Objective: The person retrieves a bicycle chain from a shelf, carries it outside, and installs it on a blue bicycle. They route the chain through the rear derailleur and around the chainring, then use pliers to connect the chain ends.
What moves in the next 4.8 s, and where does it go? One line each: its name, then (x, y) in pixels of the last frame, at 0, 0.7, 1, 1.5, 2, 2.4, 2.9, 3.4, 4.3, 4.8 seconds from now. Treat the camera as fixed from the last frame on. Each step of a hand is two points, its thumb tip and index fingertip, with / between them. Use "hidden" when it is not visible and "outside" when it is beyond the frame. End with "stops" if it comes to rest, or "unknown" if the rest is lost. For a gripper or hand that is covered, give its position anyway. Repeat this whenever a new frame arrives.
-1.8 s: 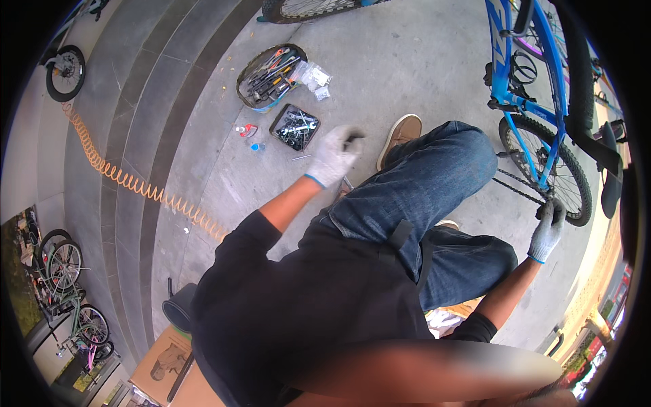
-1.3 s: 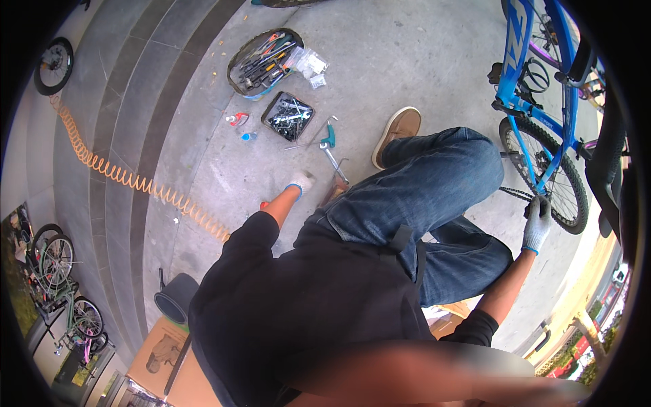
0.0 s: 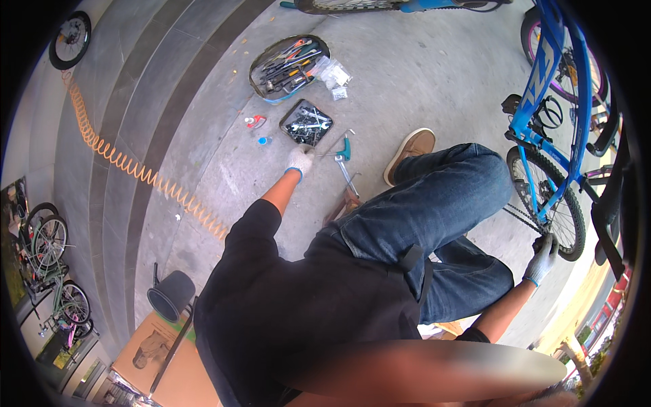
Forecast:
bicycle chain: (523, 219) (516, 226) (518, 229) (522, 214) (529, 256) (521, 231) (526, 201) (525, 234) (549, 273) (607, 300)
black chain breaker tool: hidden hidden (285, 79) (458, 83) (557, 236) (549, 196) (545, 178) (547, 208) (547, 274) (602, 306)
yellow and blue pliers: hidden hidden hidden hidden hidden hidden (378, 237) hidden hidden (518, 366)
left hand: (313, 150)/(310, 148) (313, 73)/(301, 77) (294, 73)/(282, 78) (477, 103)/(482, 93) (555, 259)/(560, 253) (553, 213)/(553, 208) (559, 189)/(558, 179) (549, 220)/(548, 213) (547, 280)/(548, 277) (608, 304)/(606, 301)
right hand: (549, 235)/(547, 232) (544, 242)/(540, 245) (543, 242)/(540, 245) (556, 237)/(552, 234) (568, 259)/(568, 248) (489, 294)/(491, 288) (352, 268)/(353, 269) (392, 246)/(391, 247) (387, 376)/(378, 378) (522, 369)/(518, 371)

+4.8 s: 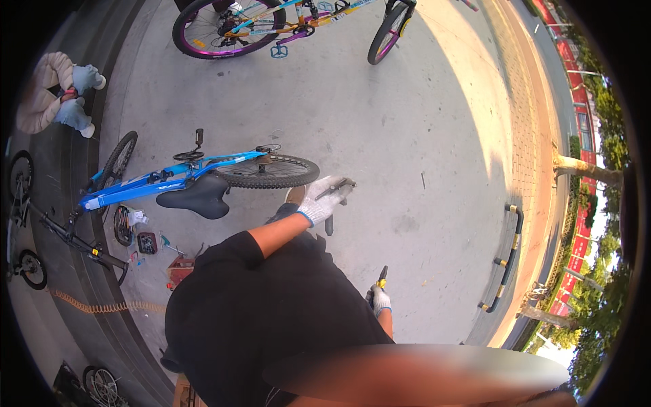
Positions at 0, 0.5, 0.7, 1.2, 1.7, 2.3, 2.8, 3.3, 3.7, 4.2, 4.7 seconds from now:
bicycle chain: (346, 186) (367, 123) (326, 121) (248, 187) hidden hidden hidden (247, 165) (229, 135) (251, 161) (249, 157)
black chain breaker tool: (332, 203) (360, 137) (326, 137) hidden hidden hidden hidden (257, 177) (250, 148) (264, 158) (255, 153)
yellow and blue pliers: (381, 280) (437, 158) (405, 103) (354, 57) (307, 20) (262, 23) (277, 48) (243, 61) (228, 89) (226, 138) (230, 140)
blue mountain bicycle: (168, 181) (168, 181) (168, 181) (172, 182) (169, 184) (166, 204) (174, 192) (186, 198) stops
left hand: (349, 190)/(352, 187) (369, 126)/(370, 121) (324, 126)/(328, 123) (226, 213)/(234, 197) (223, 215)/(225, 204) (221, 257)/(223, 249) (226, 242)/(238, 237) (256, 194)/(250, 180) (254, 154)/(250, 151) (258, 158)/(256, 157) (247, 169)/(242, 163)
right hand: (373, 285)/(371, 288) (429, 168)/(428, 168) (406, 119)/(403, 118) (363, 67)/(364, 65) (317, 26)/(320, 24) (270, 23)/(274, 22) (289, 49)/(293, 47) (250, 56)/(252, 51) (233, 82)/(228, 77) (227, 131)/(220, 134) (251, 155)/(247, 160)

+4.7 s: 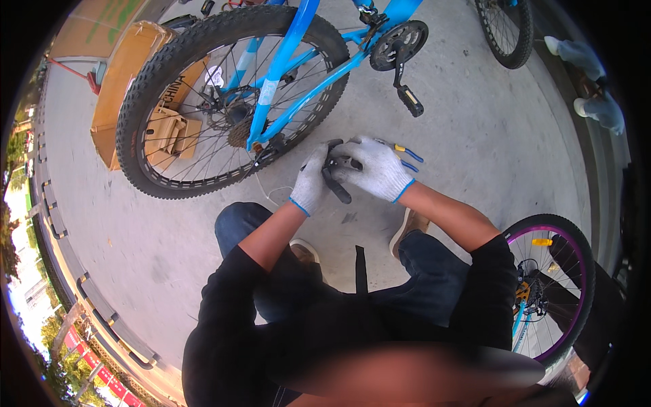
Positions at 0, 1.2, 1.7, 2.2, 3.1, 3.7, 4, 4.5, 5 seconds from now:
bicycle chain: (341, 163) (356, 148) (415, 105) (459, 75) (416, 149) (411, 142) (404, 138) (380, 145) (343, 145)
black chain breaker tool: (335, 183) (321, 197) stops
left hand: (322, 145)/(343, 144) (327, 202)/(331, 195) (343, 179)/(336, 153) (352, 137)/(361, 136) (299, 137)/(314, 154) (274, 155)/(292, 177) (267, 179)/(280, 198) (311, 226)/(329, 232) (364, 222)/(376, 214)
right hand: (341, 171)/(340, 156) (409, 132)/(408, 107) unknown

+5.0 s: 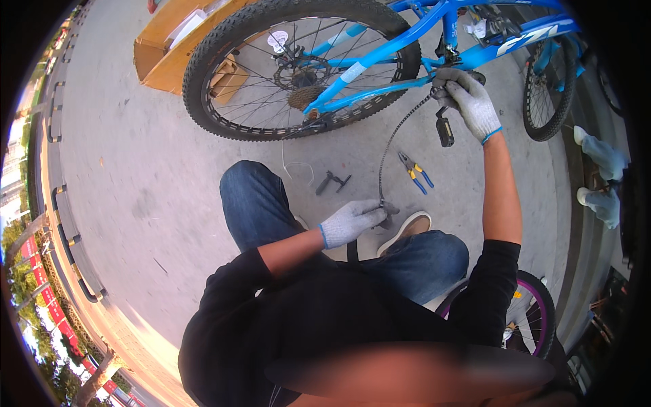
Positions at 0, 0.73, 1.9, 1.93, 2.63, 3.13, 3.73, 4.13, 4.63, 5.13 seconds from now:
bicycle chain: (390, 142) (438, 136) (432, 173) (429, 174) (423, 122) (423, 68) (406, 109) (405, 111) (406, 108) (399, 105)
left hand: (383, 212)/(393, 211) (418, 100)/(431, 91) (380, 125)/(387, 119) (382, 132)/(388, 128) (386, 137)/(383, 127) (414, 76)/(411, 71) (428, 64)/(422, 64) (433, 63)/(428, 61) (419, 58)/(420, 57) (428, 59)/(423, 54)
right hand: (450, 84)/(438, 75) (438, 180)/(435, 171) (503, 207)/(499, 202) (504, 206)/(501, 202) (468, 104)/(458, 98) (440, 66)/(438, 60) (476, 82)/(475, 72) (478, 84)/(478, 77) (456, 62)/(449, 47) (466, 62)/(457, 46)

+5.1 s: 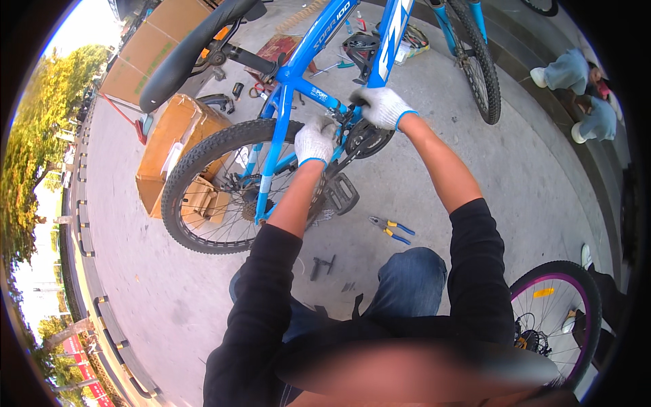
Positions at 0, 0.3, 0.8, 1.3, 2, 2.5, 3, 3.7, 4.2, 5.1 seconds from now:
bicycle chain: (328, 183) (327, 188) (326, 187) (329, 204) (341, 173) (339, 177) (332, 144) (339, 132) (341, 129) (352, 165)
left hand: (331, 128)/(328, 125) (330, 127)/(331, 125) (336, 128)/(334, 124) (339, 130)/(337, 124) (337, 128)/(333, 123) (340, 128)/(335, 123) (323, 156)/(319, 150) (325, 126)/(325, 123) (332, 130)/(332, 126) (306, 206)/(306, 195)
right hand: (366, 106)/(354, 96) (353, 126)/(348, 108) (356, 124)/(353, 108) (355, 122)/(353, 117) (353, 124)/(352, 126) (352, 130)/(355, 132) (353, 127)/(352, 127) (360, 121)/(356, 116) (355, 126)/(357, 118) (429, 132)/(434, 128)

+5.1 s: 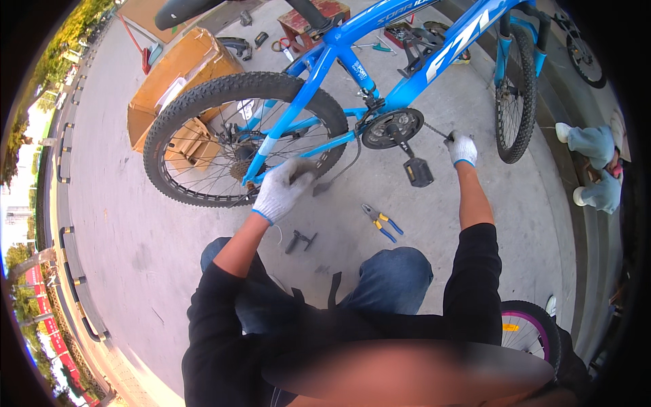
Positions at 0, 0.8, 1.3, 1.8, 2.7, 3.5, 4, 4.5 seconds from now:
bicycle chain: (358, 148) (367, 161) (352, 164) (319, 197) (340, 146) (240, 147) (270, 164) (285, 163)
left hand: (309, 179)/(311, 167) (287, 260)/(288, 245) (276, 252)/(277, 240) (274, 238)/(281, 232) (272, 147)/(278, 134) (182, 134)/(181, 128) (222, 186)/(223, 182) (252, 190)/(251, 184)
right hand: (445, 141)/(451, 139) (393, 191)/(403, 191) (331, 193)/(335, 195) (324, 188)/(329, 185) (300, 147)/(302, 132) (302, 152)/(303, 144) (311, 151)/(311, 146) (313, 188)/(317, 186)

